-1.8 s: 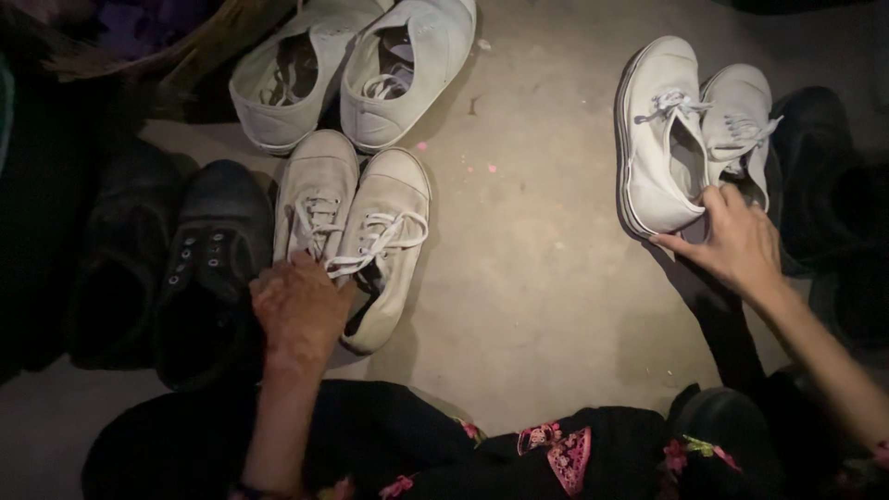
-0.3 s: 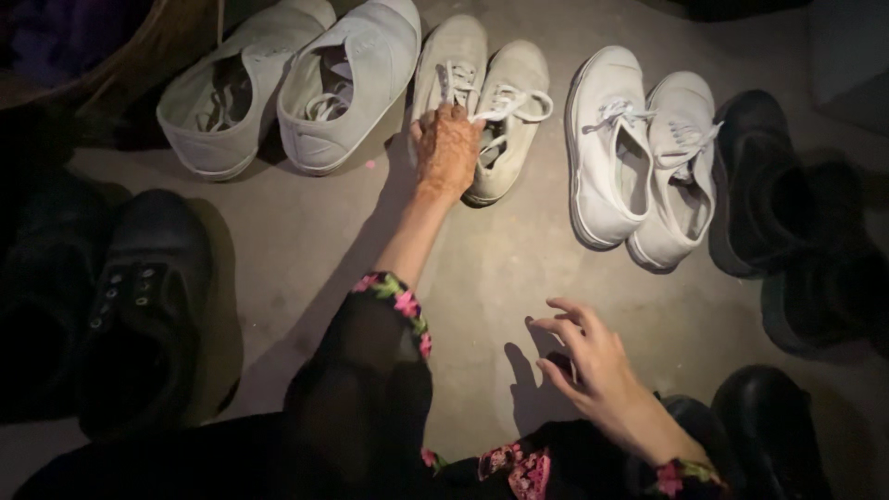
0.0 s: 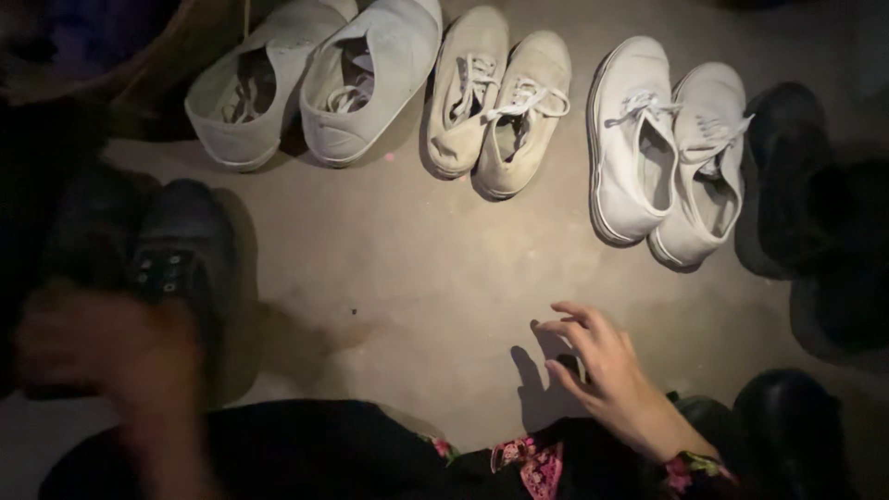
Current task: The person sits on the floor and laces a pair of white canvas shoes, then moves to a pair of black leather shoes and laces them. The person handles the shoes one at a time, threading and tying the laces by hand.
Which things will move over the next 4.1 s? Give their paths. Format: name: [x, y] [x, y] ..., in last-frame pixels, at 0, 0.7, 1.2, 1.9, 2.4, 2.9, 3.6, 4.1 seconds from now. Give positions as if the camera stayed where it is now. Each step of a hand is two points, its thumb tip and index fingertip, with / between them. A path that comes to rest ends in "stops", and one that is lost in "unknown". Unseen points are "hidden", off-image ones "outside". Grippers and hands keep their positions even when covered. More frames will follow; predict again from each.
black leather shoe: [86, 250] [236, 271] [429, 267] [432, 274] [369, 273] [307, 276] stops
black leather shoe: [183, 271] [327, 292] [510, 293] [510, 291] [511, 296] [510, 302] stops
black shoelace: hidden hidden hidden hidden [560, 275] [594, 252] [485, 241] [536, 203]
left hand: [175, 286]/[94, 268] [273, 342]/[228, 306] [492, 320]/[455, 287] [423, 296]/[395, 263] [344, 299]/[323, 273] [538, 313]/[542, 281] [484, 267]/[480, 186] [458, 253]/[450, 228]
right hand: [548, 367]/[540, 329] [529, 378]/[518, 335] [534, 346]/[551, 277] [517, 359]/[506, 331] [596, 285]/[575, 272] [653, 228]/[621, 199] [501, 349]/[489, 302] [654, 209]/[645, 196]

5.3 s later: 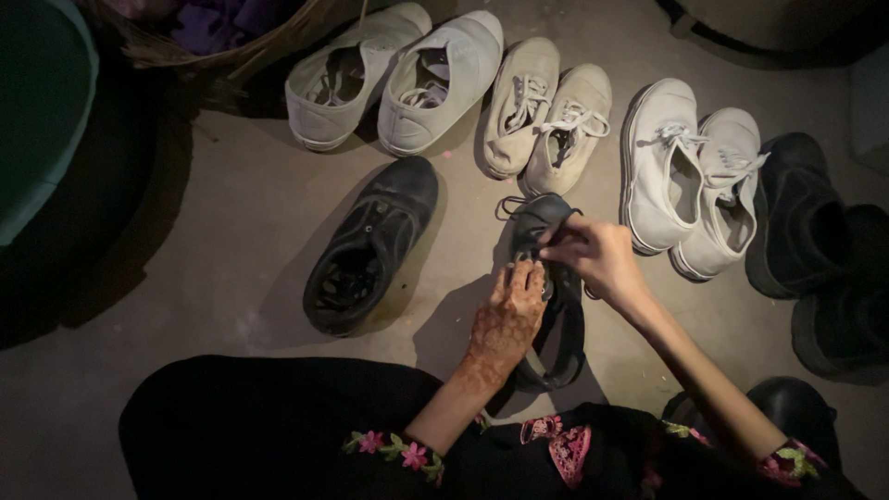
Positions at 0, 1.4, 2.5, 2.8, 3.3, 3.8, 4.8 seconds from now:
black shoelace: [542, 222] [571, 243] [618, 280] [621, 276] [577, 237] [536, 182] [509, 160]
left hand: [540, 302]/[536, 266] [532, 276]/[529, 259] [570, 277]/[546, 237] [573, 229]/[566, 213] [607, 130]/[609, 91] [538, 148]/[521, 124] [587, 129]/[624, 131]
right hand: [546, 256]/[549, 240] [537, 289]/[547, 264] [784, 295]/[773, 307] [774, 282]/[759, 299] [570, 292]/[572, 281] [581, 304]/[596, 291] [573, 351]/[569, 340]

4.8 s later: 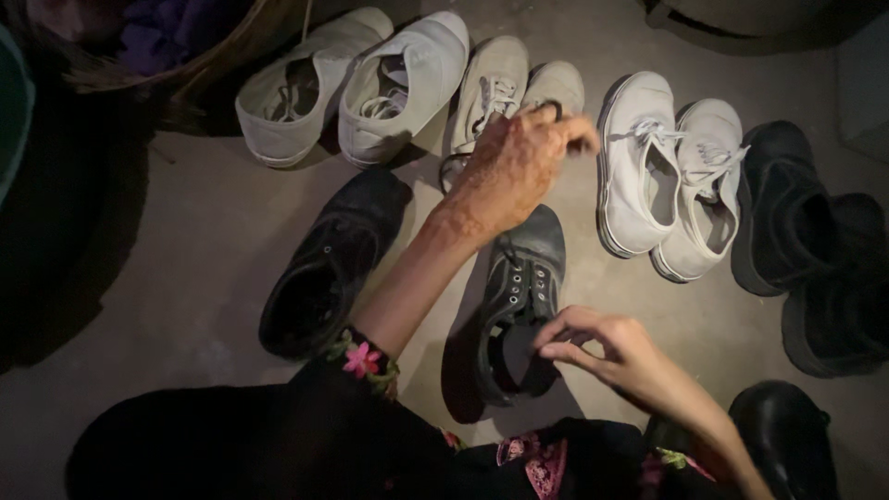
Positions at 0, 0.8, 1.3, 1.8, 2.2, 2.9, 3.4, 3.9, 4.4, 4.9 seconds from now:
black shoelace: [479, 174] [464, 197] stops
left hand: [548, 142]/[582, 142] [555, 395]/[545, 372] [513, 274]/[540, 268] [555, 309]/[545, 296] [555, 295]/[544, 290] [555, 304]/[547, 296] [551, 307]/[543, 302] [547, 299]/[544, 297] [545, 303]/[540, 296] [557, 312]/[544, 310]
right hand: [549, 354]/[546, 344] [553, 323]/[562, 289] [590, 310]/[566, 287] [567, 316]/[561, 298] [556, 309]/[568, 287] [583, 308]/[575, 299] [585, 311]/[571, 301] [586, 312]/[570, 303] [561, 321]/[569, 302] [586, 313]/[577, 308]

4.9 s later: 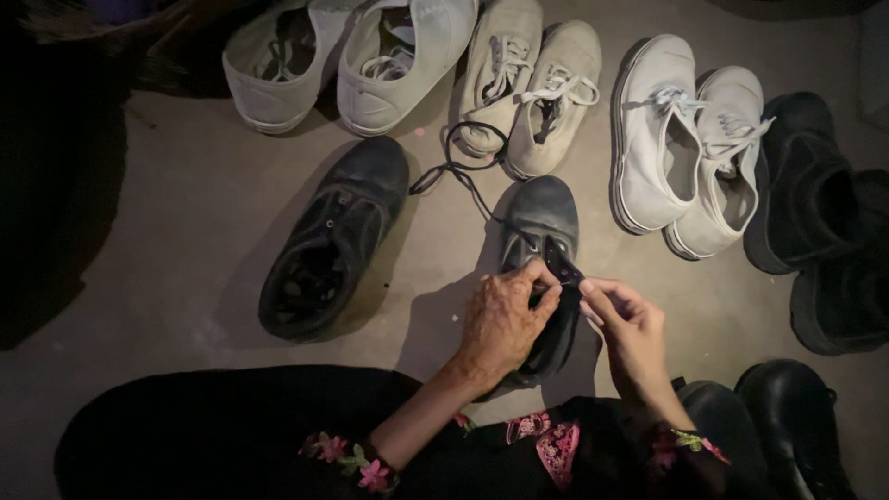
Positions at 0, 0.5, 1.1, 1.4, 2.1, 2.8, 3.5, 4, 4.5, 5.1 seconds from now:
black shoelace: [460, 165] [459, 166] [460, 172] [475, 197] [506, 200] [501, 199] [558, 210] [570, 189] [613, 239] [609, 223]
left hand: [562, 289]/[548, 286] [561, 290]/[546, 287] [555, 293]/[554, 272] [534, 254]/[517, 248] [506, 155]/[505, 155] [564, 162]/[560, 162] [543, 202]/[536, 193] [555, 149]/[579, 154] [522, 227]/[490, 181] [531, 219]/[544, 241]
right hand: [590, 289]/[581, 283] [578, 295]/[575, 284] [611, 270]/[607, 273] [678, 254]/[675, 266] [673, 259]/[661, 261] [635, 257]/[633, 234] [654, 222]/[634, 232] [616, 257]/[610, 273] [723, 250]/[723, 212] [770, 199]/[727, 200]

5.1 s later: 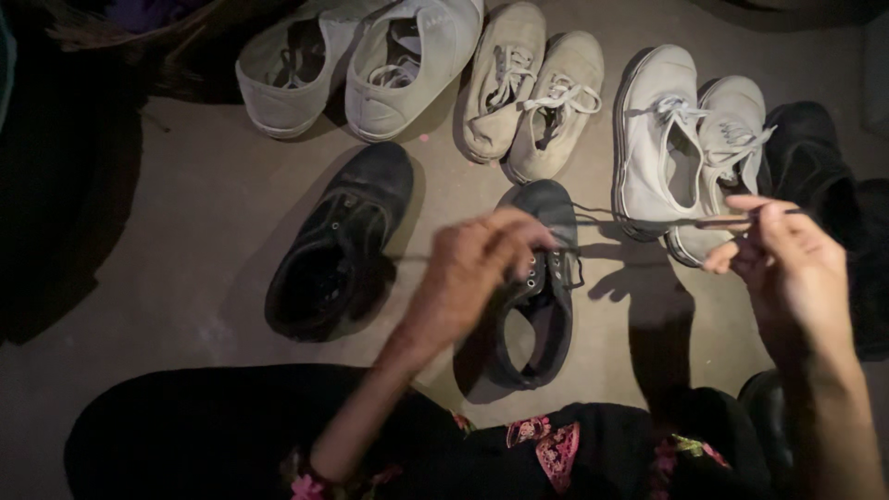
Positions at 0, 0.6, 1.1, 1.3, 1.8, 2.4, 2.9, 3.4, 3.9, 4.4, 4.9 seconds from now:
black shoelace: [611, 226] [579, 252] [577, 252] [579, 252] [563, 246] [554, 242] [564, 250] [548, 238] [537, 235] [504, 233] [491, 249]
left hand: [531, 223]/[545, 246] [551, 267]/[556, 263] [535, 264]/[529, 254] [544, 274]/[535, 256] [544, 261]/[536, 252] [536, 264]/[534, 252] [547, 267]/[537, 258] [516, 270]/[513, 260] [525, 253]/[521, 250] [442, 211]/[444, 211] [463, 250]/[455, 191]
right hand: [775, 201]/[732, 203] [593, 256]/[584, 239] [583, 248]/[581, 241] [581, 246]/[580, 238] [574, 254]/[563, 238] [585, 267]/[555, 241] [568, 254]/[564, 235] [559, 262]/[546, 244] [531, 273]/[547, 243] [532, 271]/[563, 227] [533, 268]/[562, 222]

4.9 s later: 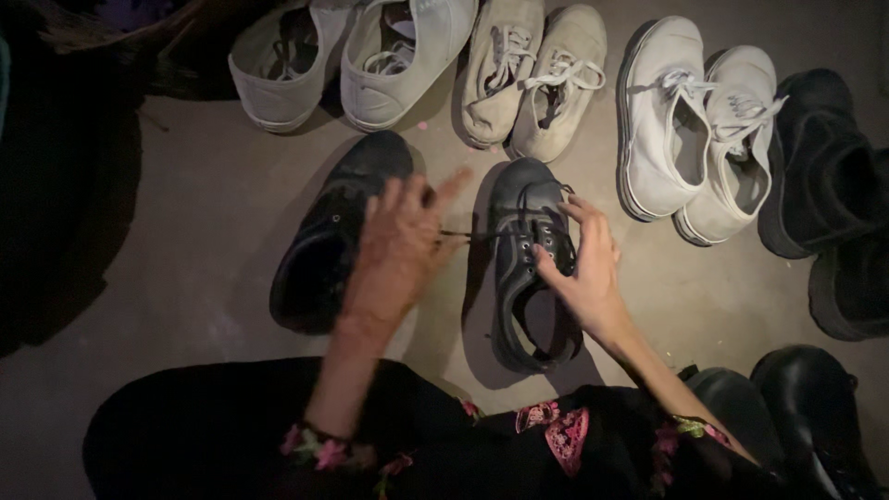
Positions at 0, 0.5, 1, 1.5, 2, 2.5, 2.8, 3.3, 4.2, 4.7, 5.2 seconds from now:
black shoelace: [493, 232] [506, 229] [519, 226] [445, 228] [312, 215] [471, 242] [530, 230] [571, 261] [655, 303] [556, 268] [534, 274]
left hand: [465, 234]/[455, 174] [489, 243]/[481, 209] [499, 241]/[484, 236] [391, 163]/[400, 198] outside/[37, 183] [443, 167]/[462, 177] [533, 216]/[524, 213] [519, 206]/[507, 208] [552, 288]/[554, 274] [537, 293]/[521, 238] [517, 255]/[505, 243]
right hand: [537, 251]/[565, 203] [534, 253]/[552, 211] [530, 255]/[555, 212] [530, 252]/[576, 201] [531, 255]/[574, 204] [548, 240]/[583, 194] [559, 254]/[551, 216] [620, 228]/[627, 187] [883, 143]/[885, 118] [556, 233]/[549, 223] [541, 244]/[538, 235]

